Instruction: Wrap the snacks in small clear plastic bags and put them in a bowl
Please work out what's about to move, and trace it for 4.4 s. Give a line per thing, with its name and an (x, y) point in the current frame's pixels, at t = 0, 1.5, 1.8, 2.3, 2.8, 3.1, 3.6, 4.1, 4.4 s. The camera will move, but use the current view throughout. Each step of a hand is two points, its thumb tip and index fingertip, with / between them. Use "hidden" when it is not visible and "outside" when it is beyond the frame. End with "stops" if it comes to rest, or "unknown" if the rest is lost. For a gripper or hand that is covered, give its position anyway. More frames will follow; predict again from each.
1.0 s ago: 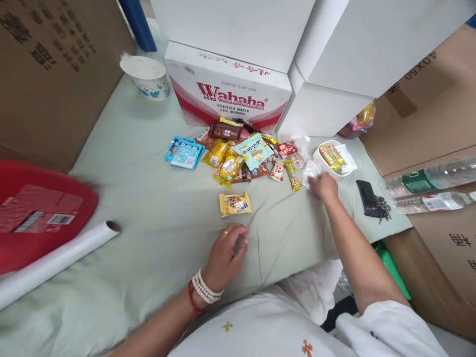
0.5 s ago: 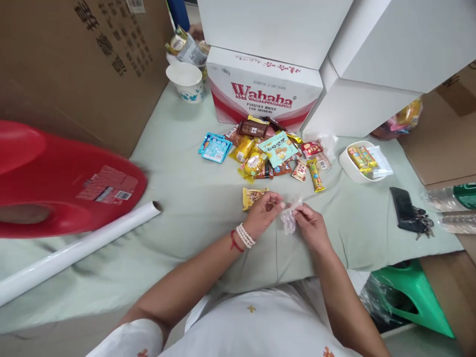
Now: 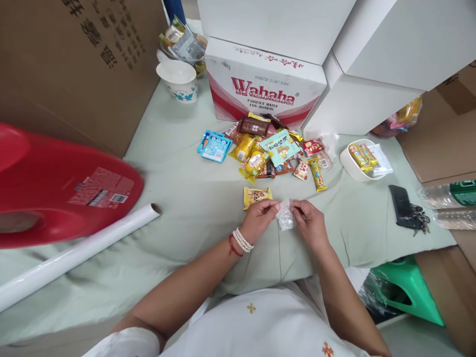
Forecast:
clear plastic bag: (285, 215) (303, 201) (293, 202) (284, 199) (281, 198) (282, 195) (285, 194) (296, 195) (295, 199)
left hand: (284, 206)/(282, 211) (261, 190)/(255, 189) (269, 198)/(264, 196) (264, 188)/(260, 195) (267, 193)/(262, 197) (270, 195)/(267, 200) (264, 190)/(259, 195) (275, 200)/(269, 206) (268, 196)/(264, 202)
right hand: (295, 208)/(289, 207) (340, 215)/(343, 213) (295, 203)/(291, 197) (274, 201)/(264, 203) (279, 208)/(267, 209) (282, 200)/(278, 205) (299, 207)/(300, 213) (273, 206)/(276, 203) (312, 200)/(314, 202)

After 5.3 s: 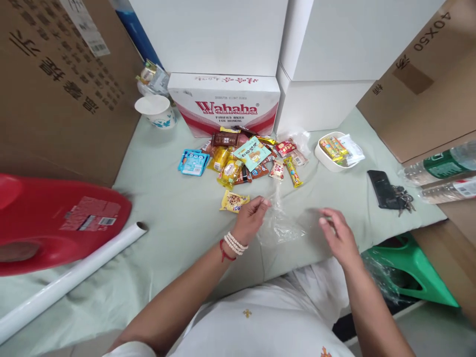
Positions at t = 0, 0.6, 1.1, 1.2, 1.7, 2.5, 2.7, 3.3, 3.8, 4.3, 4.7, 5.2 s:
clear plastic bag: (281, 224) (260, 236) (260, 240) (262, 240) (277, 247) (262, 233) (260, 236) (270, 235) (266, 237) (262, 241) (270, 229) (263, 242)
left hand: (270, 200)/(271, 209) (244, 218)/(255, 220) (213, 225)/(220, 223) (216, 234)/(213, 220) (236, 214)/(239, 221) (236, 219)/(239, 231) (230, 219)/(239, 227) (216, 236)/(218, 229) (228, 244)/(243, 228) (230, 255)/(239, 230) (236, 265)/(244, 244) (232, 247)/(247, 237)
right hand: (316, 219)/(314, 214) (271, 204)/(267, 211) (291, 200)/(292, 208) (291, 201)/(291, 209) (297, 203)/(299, 212) (291, 201)/(288, 194) (272, 203)/(274, 202) (288, 200)/(294, 204) (276, 217)/(266, 213) (270, 228)/(266, 229) (271, 191)/(275, 191) (265, 206)/(261, 203)

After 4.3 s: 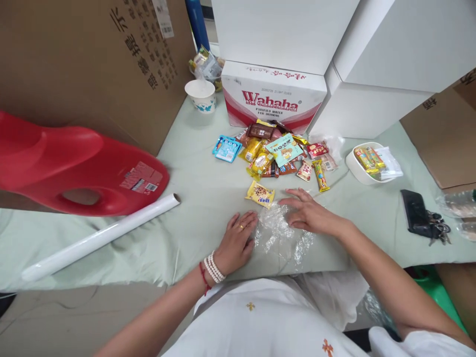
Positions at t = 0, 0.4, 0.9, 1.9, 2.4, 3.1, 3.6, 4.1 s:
clear plastic bag: (283, 235) (296, 225) (288, 236) (305, 232) (303, 235) (294, 239) (299, 229) (297, 233)
yellow cookie packet: (260, 194) (260, 194) (260, 194) (260, 194) (256, 195) (285, 179) (306, 167) (297, 220)
brown snack packet: hidden hidden hidden hidden hidden hidden (302, 174) (291, 230)
light teal snack packet: (285, 150) (285, 150) (285, 150) (285, 150) (285, 150) (281, 139) (282, 143) (282, 143)
left hand: (249, 240)/(262, 219) (256, 251)/(266, 234) (255, 234)/(272, 227) (277, 238)/(272, 244) (275, 245)/(283, 228) (276, 242)/(284, 227) (269, 242)/(276, 219) (269, 242)/(273, 216)
right hand: (293, 225)/(289, 224) (306, 188)/(307, 190) (297, 202)/(291, 198) (327, 241)/(318, 238) (259, 203)/(262, 192) (278, 163)/(290, 149) (307, 184)/(305, 163) (300, 232)/(292, 207)

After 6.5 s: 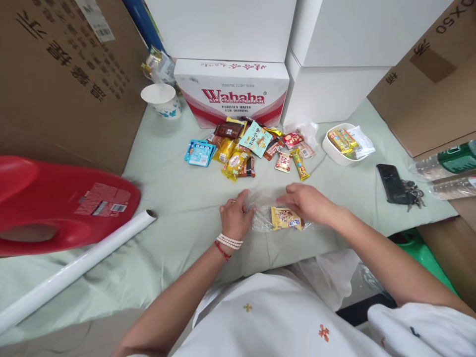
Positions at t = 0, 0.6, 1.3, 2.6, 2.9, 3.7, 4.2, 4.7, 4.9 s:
clear plastic bag: (275, 212) (279, 221) (290, 214) (366, 128) (354, 133) (358, 131) stops
brown snack packet: (293, 213) (288, 210) hidden (366, 127) (353, 131) (358, 130) stops
clear plastic bag: hidden hidden hidden hidden hidden (292, 136) (262, 201) (253, 191) (249, 195)
folded clear plastic bags: hidden hidden hidden hidden hidden (292, 145) (282, 171) stops
left hand: (252, 208)/(247, 193) (251, 227)/(247, 222) (285, 216)/(277, 202) (221, 233)/(217, 234) (222, 243)/(219, 242) (232, 231)/(235, 235) (255, 192)/(253, 192) (245, 187)/(243, 192) (248, 189)/(245, 194)
right hand: (284, 204)/(277, 207) (293, 235)/(280, 231) (303, 204)/(303, 198) (385, 107)/(377, 119) (368, 123)/(369, 121) (297, 133)/(307, 142) (270, 200)/(276, 211) (280, 172)/(286, 171) (245, 204)/(251, 202)

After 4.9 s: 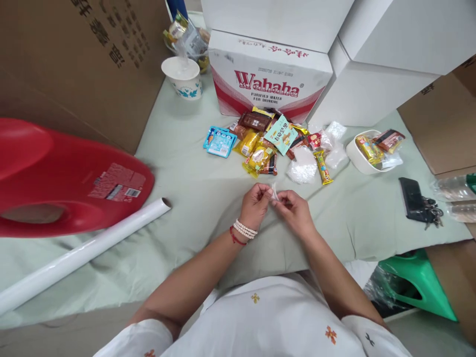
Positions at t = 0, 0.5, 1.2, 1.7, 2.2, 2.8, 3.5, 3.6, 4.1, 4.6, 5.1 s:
clear plastic bag: (274, 194) (295, 190) (286, 182) (287, 187) (295, 190) (317, 218) (298, 228) (301, 232) (282, 223) (289, 236) (297, 232)
left hand: (276, 189)/(269, 193) (276, 188)/(271, 196) (285, 197)/(281, 200) (290, 203)/(284, 204) (279, 191)/(275, 193) (257, 180)/(259, 183) (283, 203)/(282, 209) (289, 213)/(287, 218) (254, 219)/(250, 210) (271, 263)/(281, 245) (300, 271)/(287, 259)
right hand: (271, 204)/(275, 202) (319, 189)/(321, 191) (292, 202)/(292, 200) (290, 199)/(287, 201) (320, 202)/(321, 205) (351, 218)/(349, 220) (323, 243)/(318, 243) (320, 241)/(320, 223) (309, 211)/(307, 216) stops

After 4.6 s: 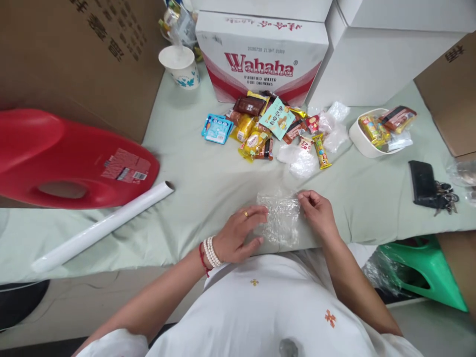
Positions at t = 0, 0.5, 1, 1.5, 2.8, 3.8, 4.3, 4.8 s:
clear plastic bag: (280, 217) (290, 214) (299, 217) (296, 216) (273, 190) (258, 195) (268, 196) (270, 202)
left hand: (260, 240)/(269, 224) (290, 250)/(280, 239) (284, 252)/(279, 242) (283, 233)/(282, 237) (248, 189)/(248, 190) (232, 197)/(231, 184) (249, 173)/(245, 184) (221, 175)/(219, 178)
right hand: (299, 196)/(298, 200) (298, 195)/(298, 200) (328, 206)/(326, 203) (302, 241)/(310, 227) (303, 210)/(301, 192) (282, 178)/(283, 184) (295, 182)/(292, 186) (310, 187)/(307, 189)

